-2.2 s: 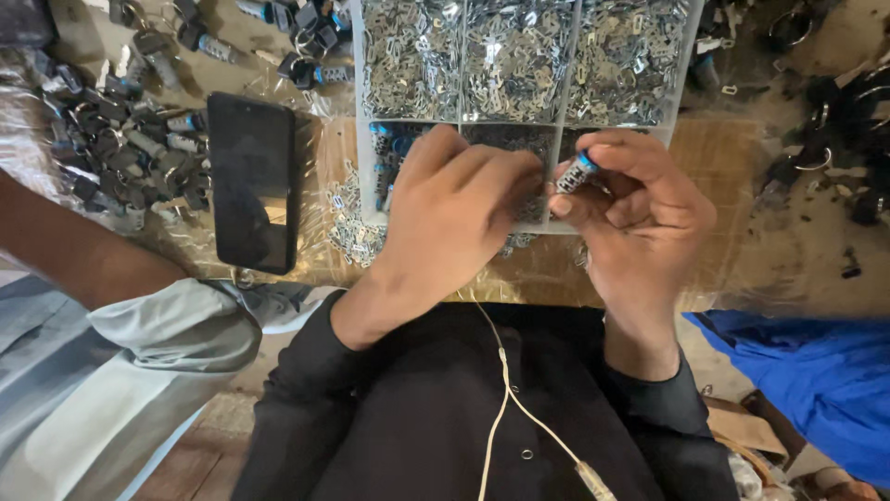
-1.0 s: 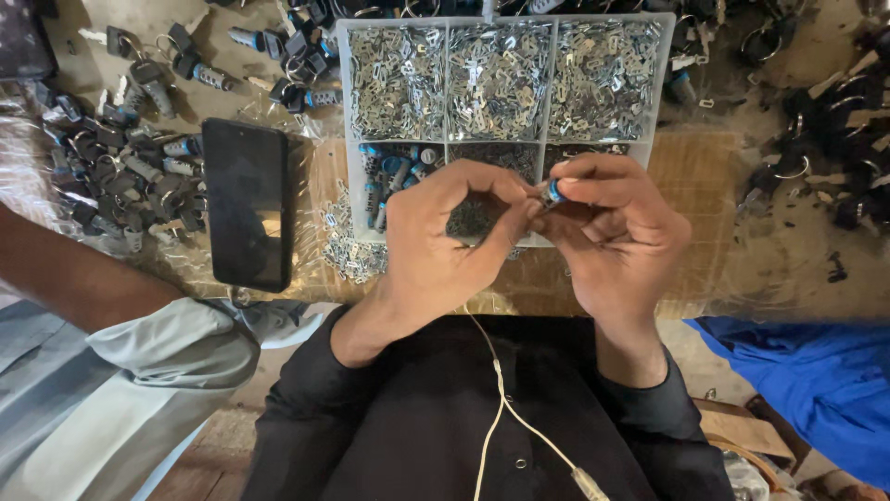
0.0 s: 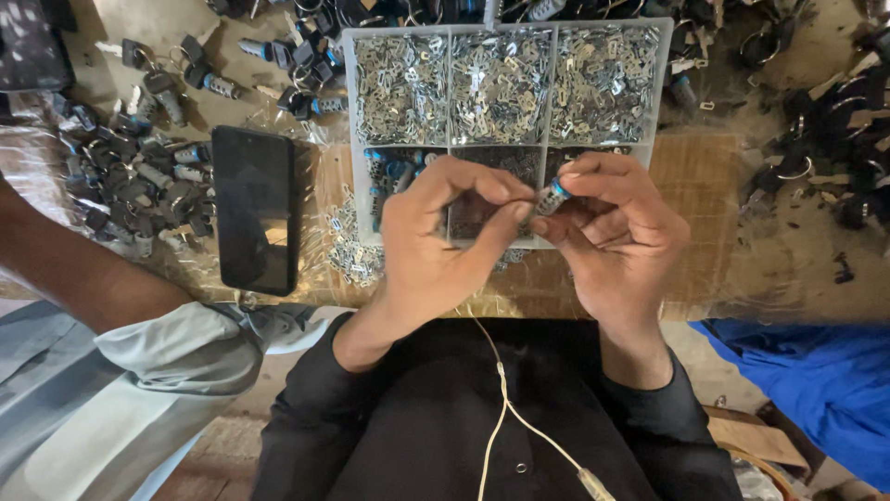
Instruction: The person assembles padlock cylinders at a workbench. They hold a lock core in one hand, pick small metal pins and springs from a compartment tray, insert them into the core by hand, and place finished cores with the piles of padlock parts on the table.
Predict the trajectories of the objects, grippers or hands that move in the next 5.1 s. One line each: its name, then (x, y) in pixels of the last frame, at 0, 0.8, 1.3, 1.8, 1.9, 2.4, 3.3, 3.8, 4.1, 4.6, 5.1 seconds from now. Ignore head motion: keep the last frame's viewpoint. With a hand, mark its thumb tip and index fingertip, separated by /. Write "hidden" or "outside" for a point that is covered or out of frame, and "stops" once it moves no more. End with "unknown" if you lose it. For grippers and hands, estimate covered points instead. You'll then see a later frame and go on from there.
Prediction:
left hand: (516, 206)/(499, 194) (513, 201)/(517, 178) (521, 215)/(509, 194) (522, 196)/(518, 177) (527, 193)/(520, 175) (513, 201)/(514, 181) (507, 197)/(514, 170) (530, 199)/(511, 186) (526, 199)/(512, 184) (514, 200)/(511, 178) (522, 206)/(516, 186)
right hand: (539, 217)/(568, 185) (542, 213)/(570, 178) (537, 223)/(560, 205) (544, 211)/(575, 184) (544, 211)/(576, 185) (541, 213)/(575, 185) (541, 209)/(576, 169) (540, 220)/(577, 195) (540, 220)/(580, 192) (545, 214)/(580, 182) (541, 215)/(575, 182)

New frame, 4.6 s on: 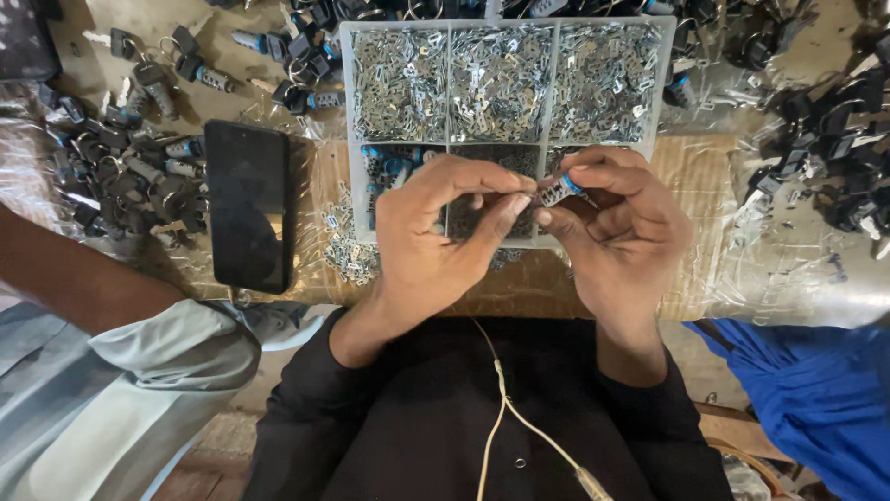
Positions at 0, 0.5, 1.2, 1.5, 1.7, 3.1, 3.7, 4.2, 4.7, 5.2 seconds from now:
grey lock core with blue cap: (558, 191) (555, 194) (550, 186) (613, 247) (641, 322) (750, 373) (738, 317) (651, 355) (596, 363) (540, 365)
left hand: (513, 199)/(511, 177) (521, 205)/(515, 185) (509, 193)/(510, 177) (515, 221)/(532, 192) (649, 262)/(663, 252) (621, 400)/(635, 388) (589, 323)/(625, 307) (517, 320)/(540, 301) (482, 317)/(490, 285) (485, 322)/(493, 289)
right hand: (543, 214)/(579, 182) (539, 214)/(574, 182) (540, 214)/(567, 166) (596, 279)/(634, 239) (613, 340)/(656, 316) (714, 372)/(779, 379) (703, 329)/(779, 321) (625, 373)/(673, 352) (579, 385)/(605, 358) (533, 381)/(552, 357)

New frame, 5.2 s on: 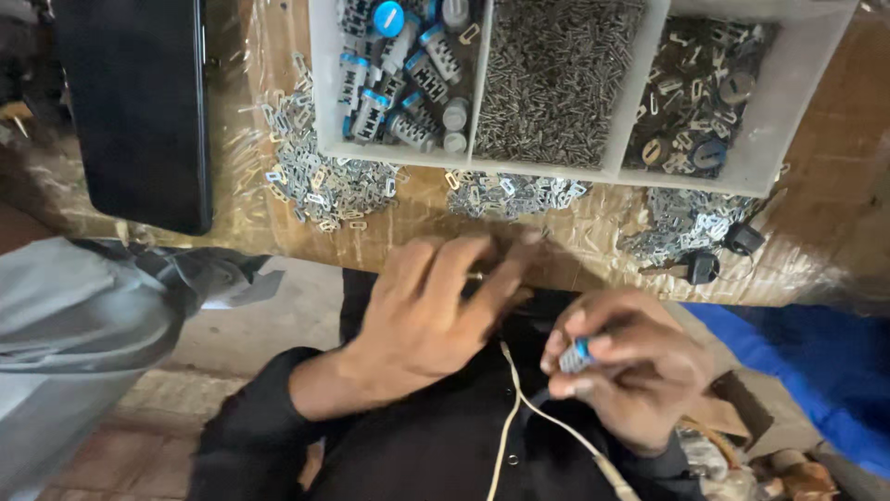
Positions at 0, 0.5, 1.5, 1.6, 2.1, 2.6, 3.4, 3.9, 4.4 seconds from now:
grey lock core with blue cap: (576, 356) (554, 328) (481, 380) (521, 342) (566, 343) (554, 344) (573, 344) (546, 342) (621, 359)
left hand: (500, 293)/(520, 247) (533, 341)/(537, 329) (496, 371)/(490, 332) (492, 338)/(504, 299) (453, 288)/(469, 288) (540, 362)/(573, 348) (551, 325)/(559, 309) (550, 345)/(541, 325) (543, 294)/(575, 268)
right hand: (562, 376)/(596, 346) (546, 349)/(565, 310) (496, 386)/(496, 357) (516, 376)/(526, 334) (554, 365)/(579, 321) (546, 369)/(561, 327) (559, 367)/(588, 332) (537, 349)/(565, 335) (593, 379)/(643, 348)

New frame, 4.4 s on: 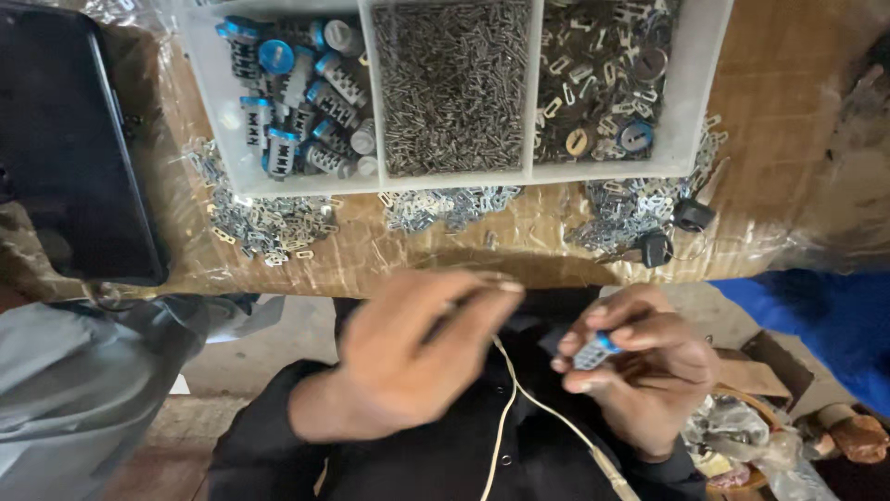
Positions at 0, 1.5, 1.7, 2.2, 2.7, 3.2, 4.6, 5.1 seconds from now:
grey lock core with blue cap: (594, 351) (546, 336) (548, 359) (600, 356) (535, 338) (437, 379) (588, 345) (601, 350)
left hand: (498, 298)/(519, 270) (531, 350)/(544, 344) (534, 380)/(552, 368) (536, 324)/(557, 303) (512, 357)/(512, 353) (393, 385)/(395, 353) (537, 331)/(549, 289) (544, 289)/(555, 257)
right hand: (570, 373)/(614, 337) (539, 362)/(550, 317) (552, 381)/(556, 344) (586, 374)/(610, 332) (528, 364)/(541, 318) (448, 384)/(439, 347) (571, 366)/(591, 324) (598, 377)/(614, 333)

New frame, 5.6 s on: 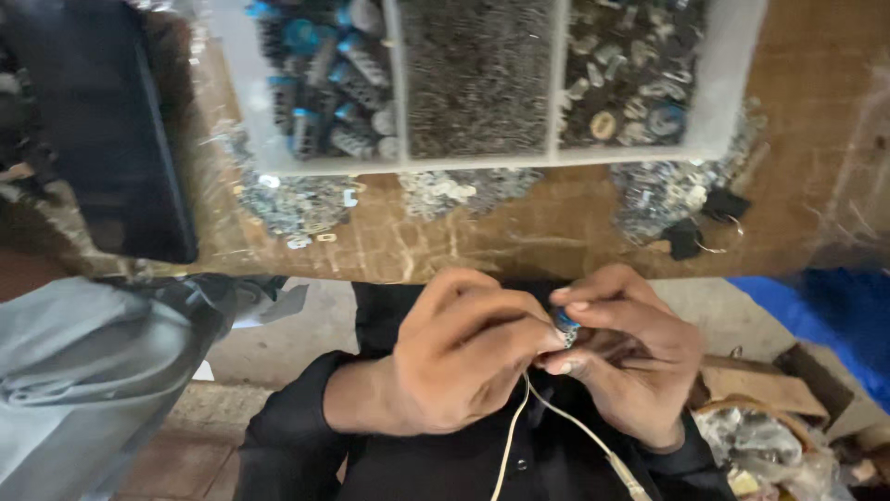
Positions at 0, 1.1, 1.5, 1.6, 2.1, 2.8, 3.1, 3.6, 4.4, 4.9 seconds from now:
grey lock core with blue cap: (565, 327) (587, 343) (537, 319) (539, 316) (567, 326) (564, 323) (588, 325) (624, 336) (558, 327) (554, 314)
left hand: (519, 351)/(540, 338) (494, 285)/(502, 243) (462, 322)/(467, 308) (455, 311)/(451, 302) (453, 284)/(490, 223) (452, 293)/(462, 278) (433, 326)/(431, 311) (457, 267)/(466, 229) (422, 331)/(436, 311) (427, 274)/(423, 271)
right hand: (556, 356)/(570, 310) (580, 372)/(593, 320) (539, 344)/(552, 288) (535, 341)/(548, 287) (559, 349)/(581, 296) (561, 349)/(576, 300) (578, 350)/(604, 306) (621, 361)/(650, 309) (558, 353)/(570, 308) (547, 335)/(564, 288)

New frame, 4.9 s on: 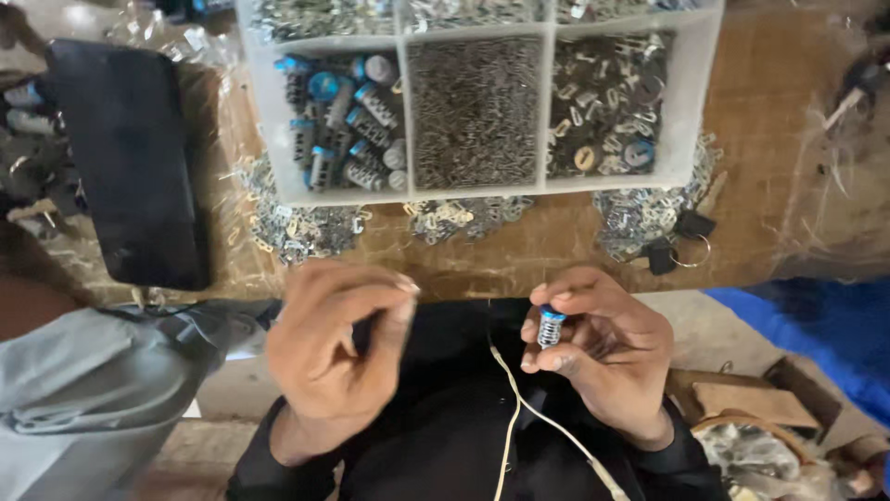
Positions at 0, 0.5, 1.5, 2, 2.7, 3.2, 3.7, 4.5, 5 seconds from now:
grey lock core with blue cap: (549, 328) (539, 334) (626, 359) (568, 339) (642, 367) (690, 275) (493, 323) hidden hidden
pair of black-headed keys on a ring: (679, 241) (679, 241) (679, 241) (679, 241) (679, 241) (533, 255) (394, 372) hidden hidden
left hand: (432, 292)/(430, 289) (523, 346)/(531, 339) (562, 308)/(586, 262) (471, 306)/(478, 299) (589, 367)/(599, 321) (583, 301)/(575, 252) (432, 390)/(431, 372) (396, 196)/(392, 154) (384, 174)/(386, 149)
right hand: (544, 348)/(557, 303) (532, 361)/(546, 314) (620, 386)/(646, 344) (563, 368)/(584, 316) (652, 386)/(656, 336) (694, 284)/(695, 251) (508, 325)/(505, 282) (639, 230)/(678, 139) (578, 192)/(594, 123)

